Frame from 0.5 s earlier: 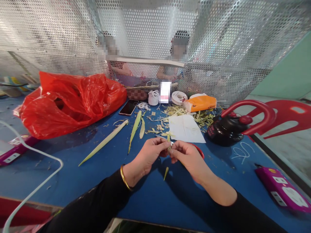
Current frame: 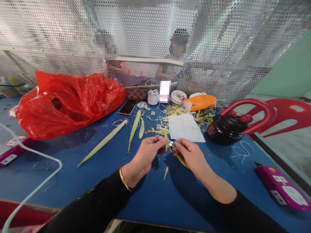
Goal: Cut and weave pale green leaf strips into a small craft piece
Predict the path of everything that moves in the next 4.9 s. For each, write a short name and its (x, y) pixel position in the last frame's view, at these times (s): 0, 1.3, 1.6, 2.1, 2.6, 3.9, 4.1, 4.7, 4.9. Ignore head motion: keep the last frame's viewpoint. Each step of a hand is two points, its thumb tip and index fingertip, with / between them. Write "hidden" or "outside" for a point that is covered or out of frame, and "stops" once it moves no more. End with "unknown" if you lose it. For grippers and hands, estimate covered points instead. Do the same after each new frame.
small woven leaf piece: (168, 146) (175, 148) (177, 146) (176, 143) (174, 151) (168, 150) (168, 150) (168, 144) (167, 142)
left hand: (170, 139)/(168, 145) (175, 143)/(174, 155) (177, 146)/(174, 155) (177, 148)/(175, 152) (177, 146)/(174, 152) (175, 142)/(170, 146) (176, 143)/(171, 146) (175, 142)/(170, 146) (176, 143)/(171, 148)
right hand: (174, 142)/(174, 148) (175, 142)/(177, 146) (175, 141)/(179, 146) (186, 134)/(178, 140) (176, 140)/(177, 146) (169, 148)/(170, 148) (168, 149)/(169, 149) (170, 148)/(170, 148) (171, 147)/(172, 149)

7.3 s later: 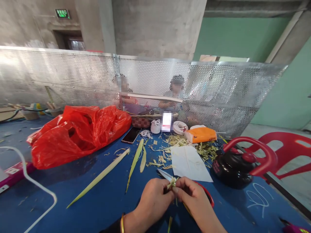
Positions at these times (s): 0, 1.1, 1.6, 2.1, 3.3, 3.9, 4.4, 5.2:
left hand: (173, 193)/(176, 203) (176, 187)/(176, 185) (177, 183)/(174, 184) (171, 173)/(168, 176) (173, 172)/(170, 182) (171, 172)/(170, 181) (175, 176)/(171, 185) (169, 178)/(169, 178)
right hand: (171, 187)/(176, 192) (173, 185)/(177, 189) (172, 193)/(176, 189) (169, 197)/(172, 193) (171, 191)/(176, 202) stops

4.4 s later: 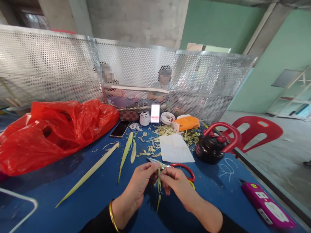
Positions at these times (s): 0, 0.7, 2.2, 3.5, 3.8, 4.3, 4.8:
long pale green corn husk: (91, 172) (91, 172) (121, 149) (166, 123) (169, 123) stops
left hand: (162, 163)/(159, 171) (157, 165)/(157, 165) (141, 147)/(142, 152) (168, 121)/(163, 127) (172, 124)/(168, 128) (171, 127)/(171, 127) (169, 128)/(169, 124)

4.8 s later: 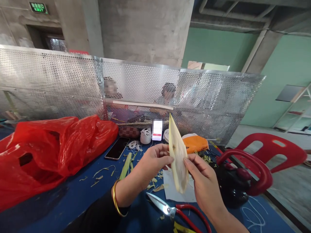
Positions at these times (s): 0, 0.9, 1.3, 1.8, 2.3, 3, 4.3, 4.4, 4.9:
long pale green corn husk: (178, 155) (179, 147) (176, 154) (168, 149) (163, 143) (164, 144) (165, 147) stops
left hand: (177, 160)/(176, 153) (166, 159)/(168, 148) (174, 160)/(174, 154) (164, 159)/(168, 142) (159, 152)/(163, 137) (160, 153)/(164, 138) (161, 154)/(164, 140) stops
right hand: (184, 159)/(183, 165) (186, 155)/(185, 160) (180, 156)/(180, 164) (175, 161)/(174, 164) (184, 166)/(183, 165) (186, 160)/(182, 160) (181, 160)/(179, 153) (183, 158)/(183, 150) (181, 163)/(178, 165)

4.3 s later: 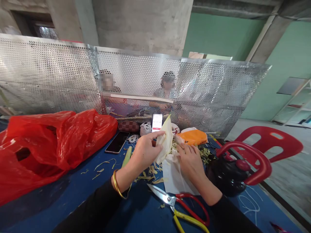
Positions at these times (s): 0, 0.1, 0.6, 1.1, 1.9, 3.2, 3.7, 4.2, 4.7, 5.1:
long pale green corn husk: (165, 140) (165, 140) (165, 140) (172, 158) (169, 153) (173, 166) (174, 179) (167, 154) (171, 151) (161, 163)
crumpled white tissue: hidden hidden (174, 158) (183, 147) (165, 157) (175, 148) (174, 157) (184, 148) (207, 138) (173, 155)
left hand: (160, 147)/(164, 133) (160, 147)/(164, 133) (161, 147)/(165, 134) (170, 159)/(176, 145) (167, 158)/(171, 144) (166, 158)/(171, 138) (169, 153)/(172, 140) (160, 139)/(160, 131) (162, 143)/(158, 149) (168, 150)/(168, 155)
right hand: (180, 153)/(179, 146) (183, 151)/(183, 143) (180, 155)/(178, 158) (189, 152)/(185, 144) (172, 169)/(162, 164) (176, 153)/(171, 160) (170, 156)/(170, 169) (181, 149)/(184, 160) (203, 140)/(203, 150) (172, 163)/(166, 150)

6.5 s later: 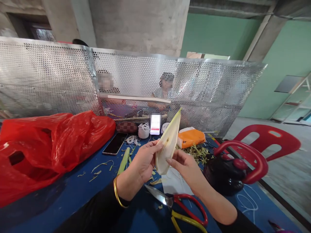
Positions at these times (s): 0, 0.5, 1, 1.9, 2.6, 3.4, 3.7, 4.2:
long pale green corn husk: (168, 144) (167, 147) (165, 142) (161, 139) (162, 143) (159, 141) (159, 141) (163, 143)
left hand: (164, 145)/(165, 143) (172, 150)/(171, 147) (171, 151)/(170, 146) (169, 147)/(167, 144) (173, 155)/(172, 152) (169, 152)/(168, 149) (169, 151)/(168, 147) (174, 157)/(173, 152)
right hand: (168, 157)/(169, 159) (173, 153)/(174, 158) (170, 157)/(174, 160) (172, 155)/(175, 162) (172, 155)/(175, 162) (195, 145)/(197, 152) (171, 156)/(171, 157) (171, 154)/(174, 160)

